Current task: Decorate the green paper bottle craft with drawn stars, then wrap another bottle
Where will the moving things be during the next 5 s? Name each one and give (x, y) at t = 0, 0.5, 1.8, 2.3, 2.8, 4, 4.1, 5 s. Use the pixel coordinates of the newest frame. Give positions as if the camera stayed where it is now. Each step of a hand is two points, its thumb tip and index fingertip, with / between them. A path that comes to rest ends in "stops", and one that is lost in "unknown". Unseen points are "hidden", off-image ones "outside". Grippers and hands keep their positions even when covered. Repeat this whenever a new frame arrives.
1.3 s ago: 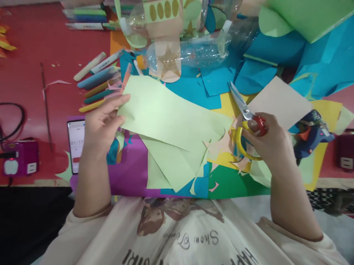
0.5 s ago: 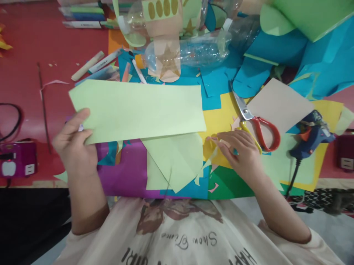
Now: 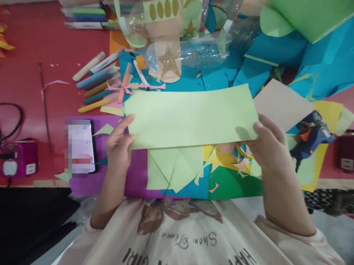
light green paper strip: (192, 118) (211, 131) (201, 125) (205, 122) (207, 122) (206, 120) stops
clear plastic bottle with orange cap: (187, 55) (187, 55) (206, 72) (187, 111) (184, 105) (180, 99) (180, 94) (180, 102)
small light green paper offcut: (128, 107) (140, 115) stops
left hand: (135, 135)/(131, 117) (160, 121)/(167, 114) (151, 106)/(156, 96) (157, 97)/(156, 87) (167, 113)/(170, 97) (178, 123)/(179, 94) (177, 121)/(178, 92) (185, 123)/(186, 92)

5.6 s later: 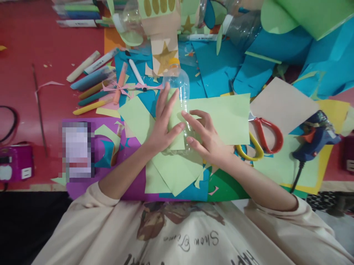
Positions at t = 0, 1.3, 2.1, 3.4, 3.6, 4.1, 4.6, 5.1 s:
light green paper strip: (202, 121) (201, 119) (198, 121) (190, 123) (189, 123) (187, 124) (184, 124) (179, 125)
left hand: (185, 127)/(181, 90) (191, 126)/(189, 95) (172, 116)/(163, 89) (172, 114)/(174, 100) (175, 114)/(173, 99) (177, 114)/(174, 104) (167, 109)/(175, 106) (169, 112)/(176, 111)
right hand: (186, 138)/(177, 114) (187, 138)/(177, 115) (187, 136)/(176, 116) (184, 146)/(178, 124) (183, 145)/(181, 125) (184, 148)/(180, 110) (182, 153)/(181, 109) (180, 153)/(176, 113)

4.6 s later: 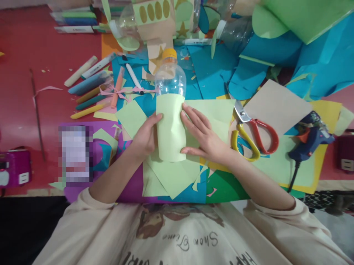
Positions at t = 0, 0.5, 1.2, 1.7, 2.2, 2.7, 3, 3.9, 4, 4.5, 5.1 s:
light green paper strip: (181, 127) (177, 128) (173, 130) (173, 131) (171, 127) (169, 119) (175, 124) (178, 136) (178, 136) (174, 137) (175, 135)
clear plastic bottle with orange cap: (170, 107) (167, 105) (165, 107) (165, 108) (161, 106) (153, 103) (159, 106) (171, 115) stops
left hand: (164, 112)/(172, 109) (165, 116)/(173, 114) (161, 114)/(169, 119) (164, 116)/(171, 121) (159, 111)/(166, 120) (152, 106)/(157, 113) (161, 112)/(161, 113) (178, 124)/(171, 113) (178, 123)/(171, 113) (177, 124)/(173, 114) (166, 122)/(176, 113)
right hand: (179, 156)/(177, 112) (177, 156)/(173, 116) (177, 158)/(174, 116) (179, 160)/(174, 118) (179, 152)/(172, 134) (191, 138)/(181, 136) (198, 119)/(196, 116) (195, 132)/(180, 126) (194, 133)/(180, 127) (178, 146)/(183, 113) (179, 143)/(187, 111)

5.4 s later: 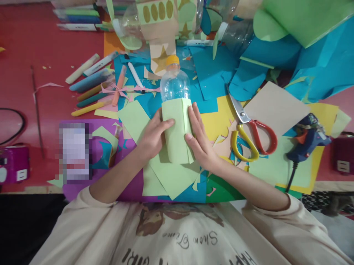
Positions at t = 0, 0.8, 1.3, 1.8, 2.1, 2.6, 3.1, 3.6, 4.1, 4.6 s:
light green paper strip: (178, 131) (172, 129) (173, 124) (171, 124) (170, 122) (170, 122) (170, 121) (170, 122) (175, 128) (177, 129)
clear plastic bottle with orange cap: (176, 110) (170, 109) (170, 102) (167, 102) (165, 100) (164, 99) (165, 98) (163, 97) (173, 106) (177, 105)
left hand: (175, 119)/(174, 107) (170, 115)/(166, 106) (171, 116)/(171, 107) (171, 117)/(172, 110) (171, 116)/(169, 108) (172, 118)/(167, 111) (169, 118)/(170, 112) (171, 122)/(169, 110) (172, 127)/(173, 114) (173, 126)/(163, 100)
right hand: (185, 138)/(190, 106) (179, 139)/(179, 110) (185, 132)/(184, 105) (183, 134)/(179, 110) (184, 134)/(175, 112) (179, 138)/(178, 112) (181, 136)/(179, 118) (181, 135)/(176, 118) (189, 120)/(184, 114) (189, 123)/(182, 110)

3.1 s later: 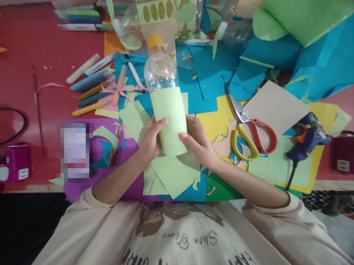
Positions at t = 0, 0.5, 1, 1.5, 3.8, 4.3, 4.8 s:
light green paper strip: (170, 121) (170, 121) (174, 127) (177, 128) (166, 122) (165, 126) (165, 126)
clear plastic bottle with orange cap: (165, 97) (163, 96) (173, 105) (177, 104) (163, 102) (163, 106) (163, 106)
blue hot glue gun: (309, 136) (309, 136) (309, 136) (309, 136) hidden (222, 101) (220, 103)
left hand: (168, 117)/(170, 111) (171, 121)/(169, 109) (172, 126)/(173, 114) (173, 125)/(163, 99) (168, 127)/(157, 102) (168, 130)/(154, 105) (169, 132)/(153, 108)
right hand: (180, 135)/(179, 117) (181, 134)/(176, 117) (189, 120)/(183, 114) (188, 123)/(182, 109) unknown

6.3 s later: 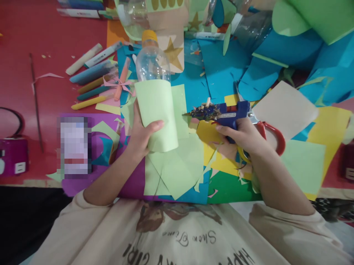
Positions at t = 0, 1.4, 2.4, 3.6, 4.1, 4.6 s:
light green paper strip: (159, 115) (151, 107) stops
clear plastic bottle with orange cap: (155, 92) (143, 84) (142, 84) (142, 81) stops
blue hot glue gun: (222, 116) (217, 123) (216, 124) (219, 124) stops
left hand: (164, 120)/(148, 98) (154, 115)/(138, 94) (155, 114)/(142, 102) (153, 115)/(142, 100) (153, 114)/(145, 100) (152, 114)/(139, 95)
right hand: (211, 127)/(219, 130) (211, 135)/(221, 136) (211, 136)/(221, 137) (212, 137)/(226, 139) (214, 135)/(220, 135) (215, 135)/(223, 136)

